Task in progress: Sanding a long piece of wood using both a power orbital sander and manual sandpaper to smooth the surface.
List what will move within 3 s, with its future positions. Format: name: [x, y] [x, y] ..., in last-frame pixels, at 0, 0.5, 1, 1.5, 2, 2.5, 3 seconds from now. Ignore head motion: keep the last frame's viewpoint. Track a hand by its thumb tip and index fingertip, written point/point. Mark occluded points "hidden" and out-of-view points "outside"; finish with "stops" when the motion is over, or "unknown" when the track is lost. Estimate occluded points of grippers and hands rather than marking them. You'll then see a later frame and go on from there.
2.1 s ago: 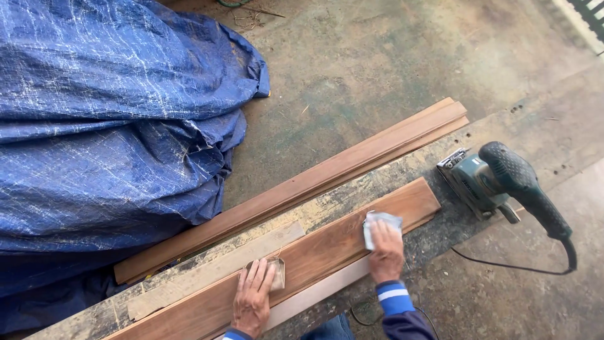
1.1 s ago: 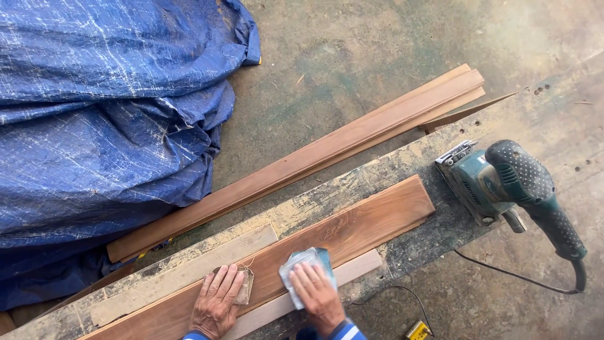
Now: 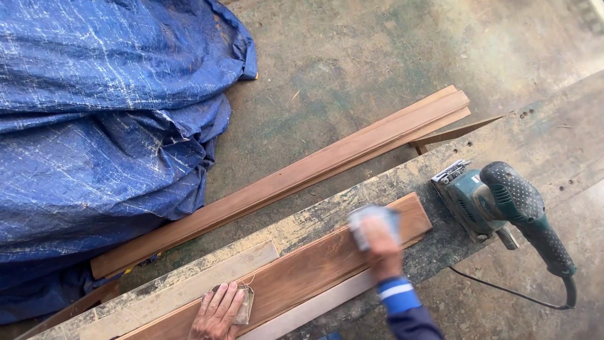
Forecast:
folded blue-white sandpaper: [374, 226] [382, 235] [411, 237] [419, 221] [409, 223] stops
worn brown sandpaper pad: [236, 303] [236, 300] [234, 299] [232, 300] [305, 281] [307, 274] [308, 274]
left hand: [239, 315]/[239, 292] [240, 313]/[239, 289] [239, 315]/[237, 288] [238, 315]/[236, 288] [304, 294]/[317, 272] [310, 289]/[325, 266] [312, 286]/[326, 263]
right hand: [365, 242]/[358, 228] [368, 252]/[361, 236] [392, 248]/[391, 236] [400, 229]/[397, 218] [396, 236]/[391, 220] [406, 232]/[399, 213] [405, 230]/[399, 214]

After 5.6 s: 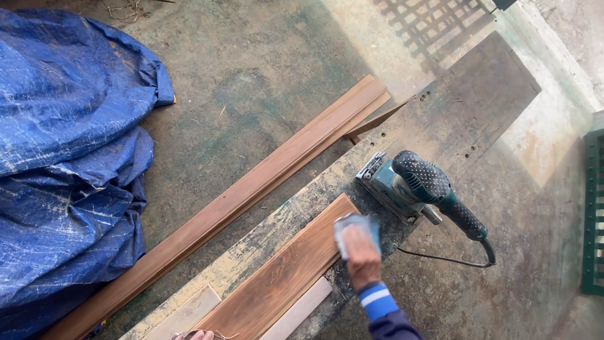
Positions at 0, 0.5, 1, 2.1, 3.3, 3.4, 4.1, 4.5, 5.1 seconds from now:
folded blue-white sandpaper: [357, 234] [355, 226] [310, 241] outside [313, 259] [333, 241] [328, 242] [349, 243] [383, 295]
worn brown sandpaper pad: hidden hidden outside outside outside outside [303, 275] [249, 313] [313, 265]
right hand: [337, 247]/[335, 235] [342, 231]/[345, 224] [300, 253]/[299, 235] outside [308, 269]/[301, 256] [334, 253]/[322, 238] [323, 256]/[317, 239] [352, 259]/[348, 244] [390, 306]/[390, 294]

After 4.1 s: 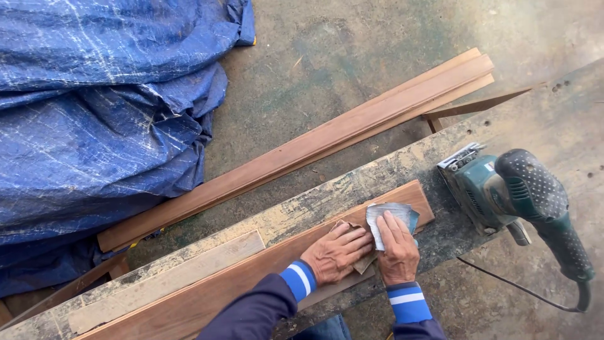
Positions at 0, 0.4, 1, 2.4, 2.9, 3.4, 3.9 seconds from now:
folded blue-white sandpaper: [391, 222] [413, 229] [433, 292] [433, 297] [440, 293] [453, 278] [400, 219]
worn brown sandpaper pad: [357, 248] [295, 268] [368, 242] [415, 214] [430, 212] [424, 203] [273, 262]
left hand: [351, 267]/[365, 244] [290, 285]/[307, 260] [363, 262]/[381, 238] [417, 241]/[427, 210] [430, 234]/[438, 207] [422, 229]/[433, 202] [270, 285]/[281, 257]
right hand: [382, 235]/[380, 217] [412, 246]/[412, 230] [439, 305]/[441, 293] [438, 308]/[441, 296] [443, 304]/[447, 291] [455, 287]/[462, 274] [385, 225]/[390, 216]

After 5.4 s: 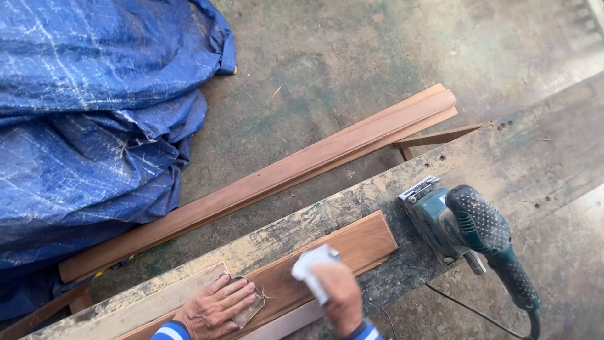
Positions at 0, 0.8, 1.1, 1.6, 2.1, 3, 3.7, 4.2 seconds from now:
folded blue-white sandpaper: [314, 268] [371, 234] [331, 253] [342, 247] [342, 246] [295, 286] [378, 227] [364, 244]
worn brown sandpaper pad: [243, 300] [241, 302] [241, 302] [241, 301] [241, 301] [241, 301] [243, 300] outside
left hand: [235, 327]/[253, 294] [235, 330]/[252, 295] [235, 331]/[251, 295] [234, 330]/[251, 295] [236, 329]/[252, 294] [234, 329]/[252, 293] [239, 325]/[254, 293] outside
right hand: [318, 280]/[317, 267] [360, 237]/[364, 224] [332, 264]/[330, 249] [340, 261]/[342, 249] [344, 258]/[339, 245] [291, 297]/[285, 279] [371, 236]/[371, 225] [363, 254]/[363, 241]

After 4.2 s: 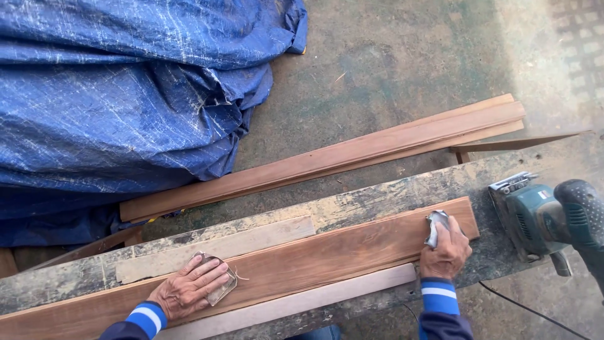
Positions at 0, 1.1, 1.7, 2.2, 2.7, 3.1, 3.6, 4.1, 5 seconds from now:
folded blue-white sandpaper: [438, 226] [401, 226] [360, 258] [365, 245] [396, 233] [387, 235] [383, 235] [313, 243] [248, 291]
worn brown sandpaper pad: [215, 280] [224, 277] [222, 275] [218, 274] [223, 277] [226, 279] [184, 287] stops
left hand: [207, 304]/[227, 275] [216, 303]/[234, 272] [214, 299]/[232, 270] [211, 298]/[229, 269] [216, 300]/[234, 270] [220, 305]/[237, 274] [183, 311]/[195, 279] stops
right hand: [435, 235]/[437, 222] [381, 231]/[387, 218] [351, 260]/[357, 246] [357, 253]/[361, 235] [386, 237]/[392, 224] [380, 242]/[378, 228] [372, 240]/[375, 225] [315, 253]/[304, 235] [264, 291]/[255, 273]

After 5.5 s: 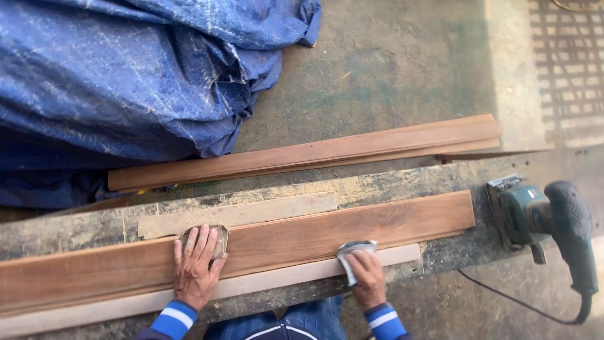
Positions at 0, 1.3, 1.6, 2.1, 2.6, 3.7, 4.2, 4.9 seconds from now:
folded blue-white sandpaper: [355, 258] [438, 242] [387, 259] [367, 262] [358, 263] [320, 263] [374, 230] [359, 253]
worn brown sandpaper pad: [206, 242] [258, 228] [259, 229] [261, 227] [259, 228] stops
left hand: [225, 258]/[214, 231] [278, 234]/[264, 214] [280, 235]/[265, 215] [283, 236]/[267, 215] [281, 238]/[267, 217] [277, 236]/[261, 215] stops
right hand: [357, 271]/[349, 255] [448, 255]/[438, 239] [396, 275]/[386, 259] [371, 268]/[361, 255] [362, 268]/[352, 257] [319, 274]/[312, 265] [372, 234]/[371, 225] [359, 264]/[352, 252]

